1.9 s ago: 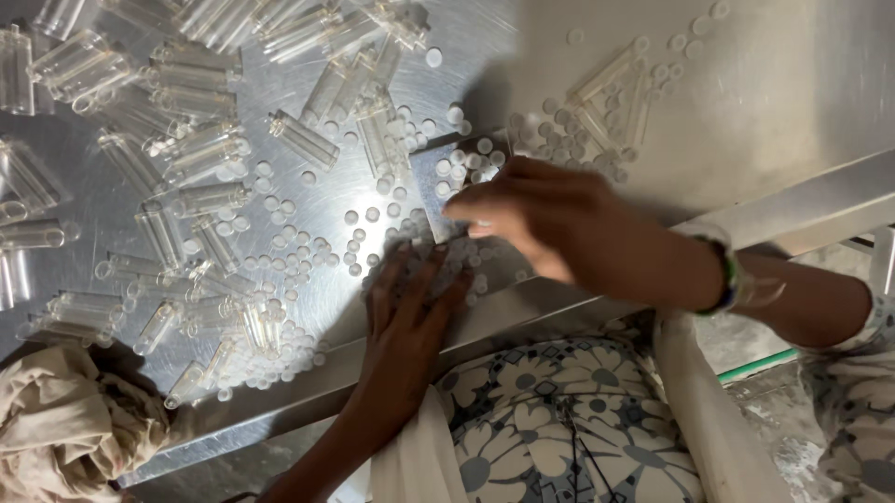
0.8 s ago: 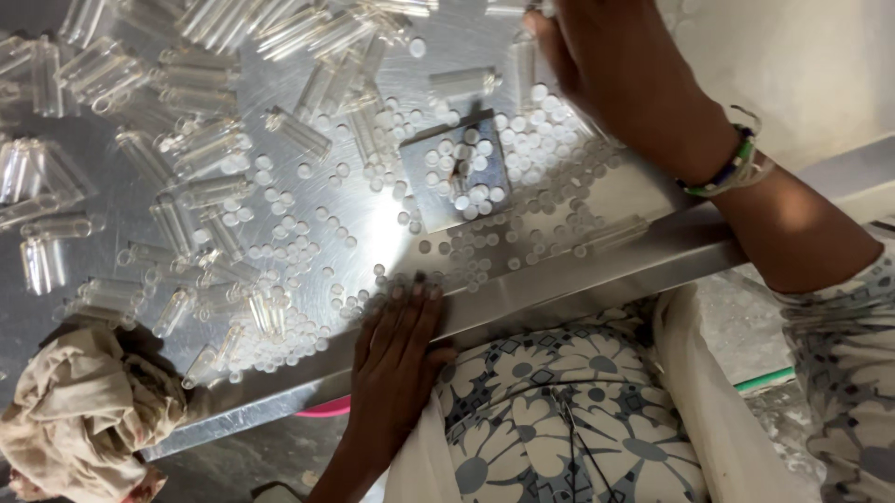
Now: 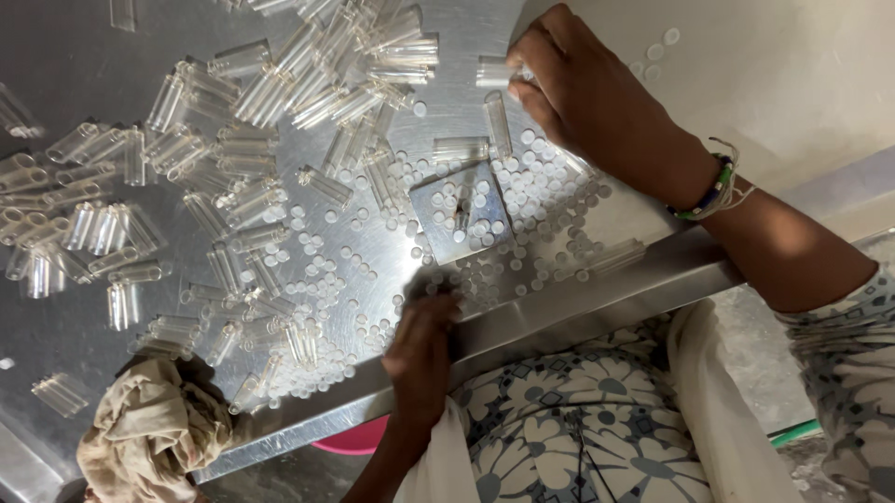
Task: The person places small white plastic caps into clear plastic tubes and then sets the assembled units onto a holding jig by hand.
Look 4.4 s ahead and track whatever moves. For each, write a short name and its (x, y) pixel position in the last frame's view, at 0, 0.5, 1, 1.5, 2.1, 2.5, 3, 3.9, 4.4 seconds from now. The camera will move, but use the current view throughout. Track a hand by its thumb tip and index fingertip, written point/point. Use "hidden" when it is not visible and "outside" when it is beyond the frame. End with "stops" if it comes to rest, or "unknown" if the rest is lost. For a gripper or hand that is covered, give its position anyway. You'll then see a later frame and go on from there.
clear plastic tube: (496, 71) (498, 70) (505, 160) (475, 240) (557, 216) (529, 244) (484, 239) hidden hidden
clear plastic tube: (498, 123) (498, 123) (498, 123) (498, 123) (498, 123) (498, 123) (498, 123) (506, 123) (519, 127)
bunch of capped clear tubes: hidden (532, 77) (579, 128) (505, 259) (627, 220) (596, 253) (525, 268) (545, 190) (556, 145)
left hand: (436, 314)/(453, 295) (452, 222)/(455, 208) (485, 257)/(475, 245) (462, 237)/(451, 204) (478, 254)/(434, 191) (486, 254)/(440, 194) (555, 326)/(568, 305) (561, 303)/(564, 282) (480, 258)/(479, 243)
right hand: (515, 93)/(522, 64) (510, 92)/(519, 60) (533, 164)/(537, 135) (491, 269)/(468, 236) (560, 226)/(568, 197) (533, 257)/(541, 227) (525, 258)/(476, 240) (575, 134)/(511, 136) (572, 134)/(500, 115)

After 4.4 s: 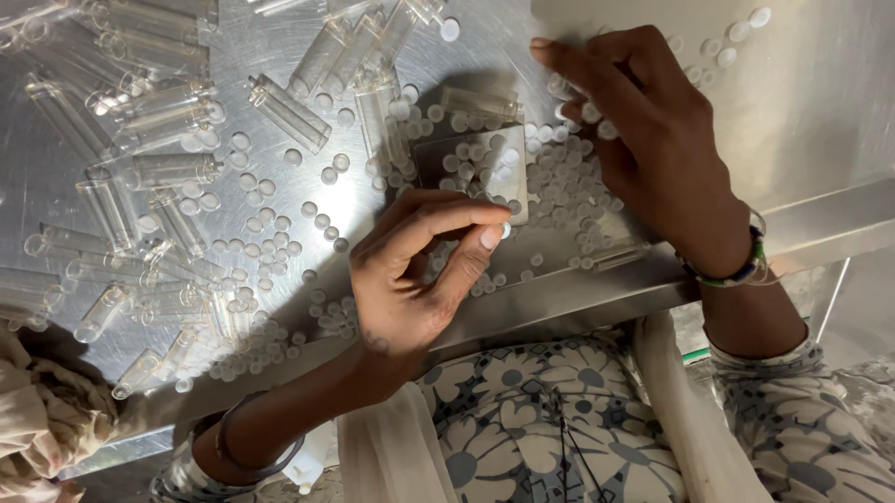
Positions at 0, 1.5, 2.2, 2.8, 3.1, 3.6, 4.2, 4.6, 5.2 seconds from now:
clear plastic tube: (562, 87) (530, 86) hidden hidden hidden hidden hidden hidden hidden
clear plastic tube: (480, 103) (480, 103) (513, 61) (531, 55) (538, 62) (536, 73) (525, 80) (525, 78) (549, 91)
bunch of capped clear tubes: (596, 117) (574, 109) (554, 89) (572, 87) (580, 90) (578, 104) (572, 110) (571, 109) (626, 100)
handful of white plastic caps: hidden hidden hidden hidden (383, 247) (449, 206) (446, 219) (467, 233) (479, 216)
left hand: (491, 232)/(498, 214) (501, 292)/(534, 258) (439, 291)/(512, 278) (475, 272)/(459, 256) (363, 180)/(391, 231) (452, 173)/(470, 160) (495, 213)/(487, 182) (509, 219)/(492, 167) (515, 225)/(462, 125)
right hand: (604, 110)/(551, 64) (519, 100)/(547, 76) (525, 85)/(540, 68) (533, 91)/(557, 55) (532, 93)/(557, 58) (531, 107)/(550, 73) (529, 115)/(538, 75) (527, 114)/(539, 74) (550, 109)/(559, 71)

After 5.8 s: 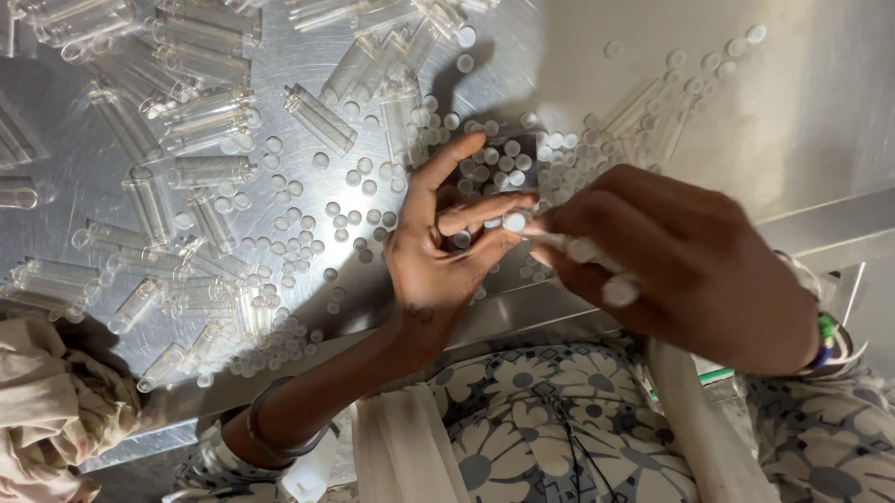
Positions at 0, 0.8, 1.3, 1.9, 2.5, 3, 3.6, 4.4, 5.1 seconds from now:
bunch of capped clear tubes: (601, 271) (704, 102) (522, 13) (580, 114) (610, 284) (546, 235) (652, 97) (636, 153) (681, 270)
clear plastic tube: hidden hidden hidden (536, 101) (541, 226) (497, 203) hidden hidden hidden
clear plastic tube: hidden hidden hidden (554, 98) (537, 125) (537, 125) (537, 125) (560, 144) (567, 222)
handful of white plastic caps: (464, 235) (429, 165) (434, 200) hidden hidden hidden hidden hidden hidden
left hand: (519, 228)/(466, 139) (452, 161)/(483, 143) (493, 189)/(465, 149) (501, 225)/(515, 215) (517, 229)/(488, 187) (393, 265)/(457, 177) (395, 221)/(448, 188) (512, 217)/(508, 182) (521, 233)/(519, 194)
right hand: (547, 264)/(557, 229) (573, 137)/(603, 136) (515, 4)/outside (546, 133)/(549, 62) (535, 266)/(569, 237) (490, 233)/(500, 209) (580, 109)/(604, 86) (567, 151)/(601, 127) (589, 245)/(622, 214)

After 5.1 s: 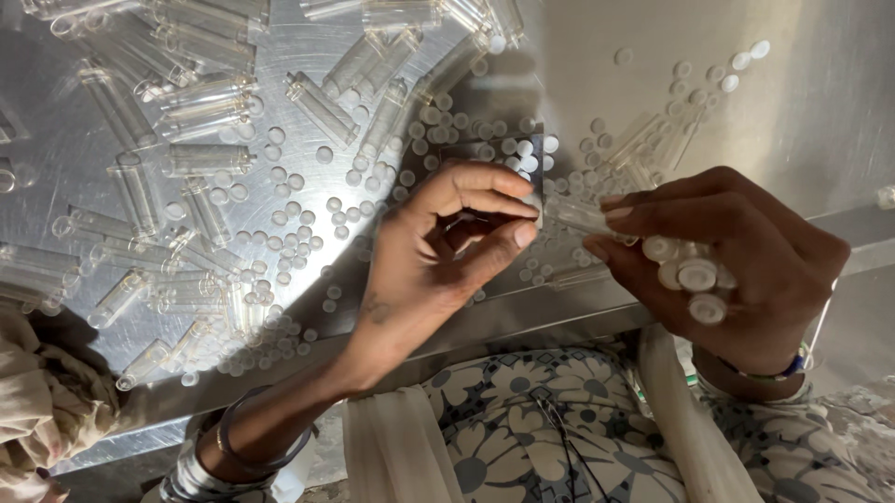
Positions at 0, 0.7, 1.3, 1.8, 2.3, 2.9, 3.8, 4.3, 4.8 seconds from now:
bunch of capped clear tubes: (687, 272) (539, 255) (657, 138) (569, 51) (672, 238) (546, 227) hidden hidden hidden
clear plastic tube: (587, 221) (514, 202) hidden hidden hidden hidden hidden hidden hidden
clear plastic tube: hidden hidden hidden (504, 11) (567, 206) (497, 189) hidden hidden hidden
left hand: (529, 232)/(529, 193) (445, 227)/(439, 185) (382, 239)/(416, 221) (503, 220)/(528, 200) (450, 210)/(434, 183) (372, 253)/(404, 242) (422, 228)/(425, 265) (390, 217)/(419, 156) (428, 301)/(416, 230)
right hand: (595, 246)/(632, 217) (548, 227)/(547, 214) (527, 102)/(542, 72) (506, 77)/(543, 35) (600, 227)/(604, 198) (491, 211)/(521, 190) (538, 28)/outside unknown

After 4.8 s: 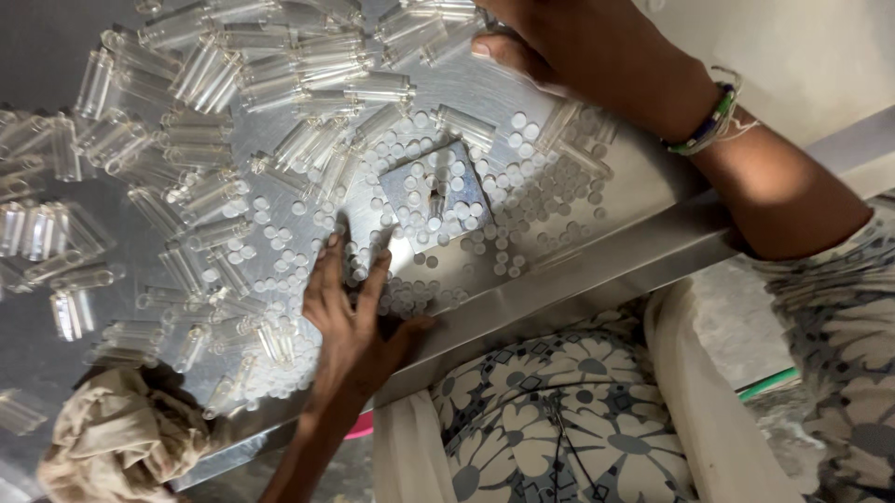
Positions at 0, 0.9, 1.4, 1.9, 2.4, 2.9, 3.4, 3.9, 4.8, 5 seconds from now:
bunch of capped clear tubes: hidden hidden hidden (498, 13) (492, 39) (507, 67) (539, 85) (514, 88) (473, 93) (473, 89)
left hand: (425, 310)/(385, 253) (348, 195)/(336, 210) (393, 201)/(408, 188) (388, 207)/(414, 196) (422, 218)/(409, 202) (423, 222)/(437, 213) (433, 213)/(449, 196) (391, 211)/(391, 172) (446, 221)/(441, 204) (453, 244)/(451, 232)

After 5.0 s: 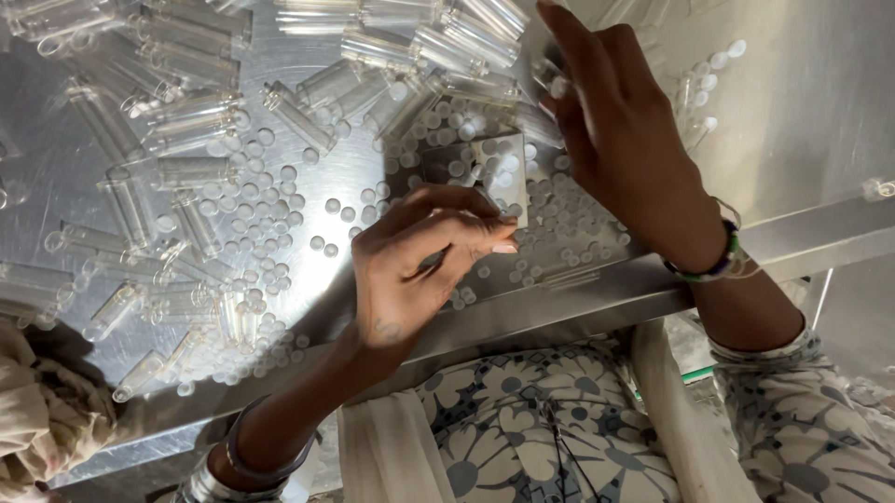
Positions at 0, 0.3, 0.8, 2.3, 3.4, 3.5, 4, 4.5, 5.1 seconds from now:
bunch of capped clear tubes: (554, 81) (625, 211) (530, 209) (663, 176) (535, 200) (613, 142) (502, 88) (639, 190) (498, 234)
clear plastic tube: hidden hidden hidden (471, 81) (471, 81) (471, 81) (467, 82) (555, 179) hidden
left hand: (495, 239)/(501, 226) (508, 229)/(508, 211) (422, 179)/(420, 143) (488, 201)/(475, 132) (394, 193)/(407, 161) (406, 192)/(423, 165) (503, 225)/(517, 203) (508, 289)/(503, 291) (503, 314)/(548, 270)
right hand: (562, 97)/(555, 43) (557, 230)/(568, 197) (520, 204)/(490, 202) (591, 184)/(619, 159) (507, 206)/(499, 207) (540, 162)/(550, 167) (520, 102)/(505, 75) (574, 199)/(587, 165) (466, 211)/(495, 186)

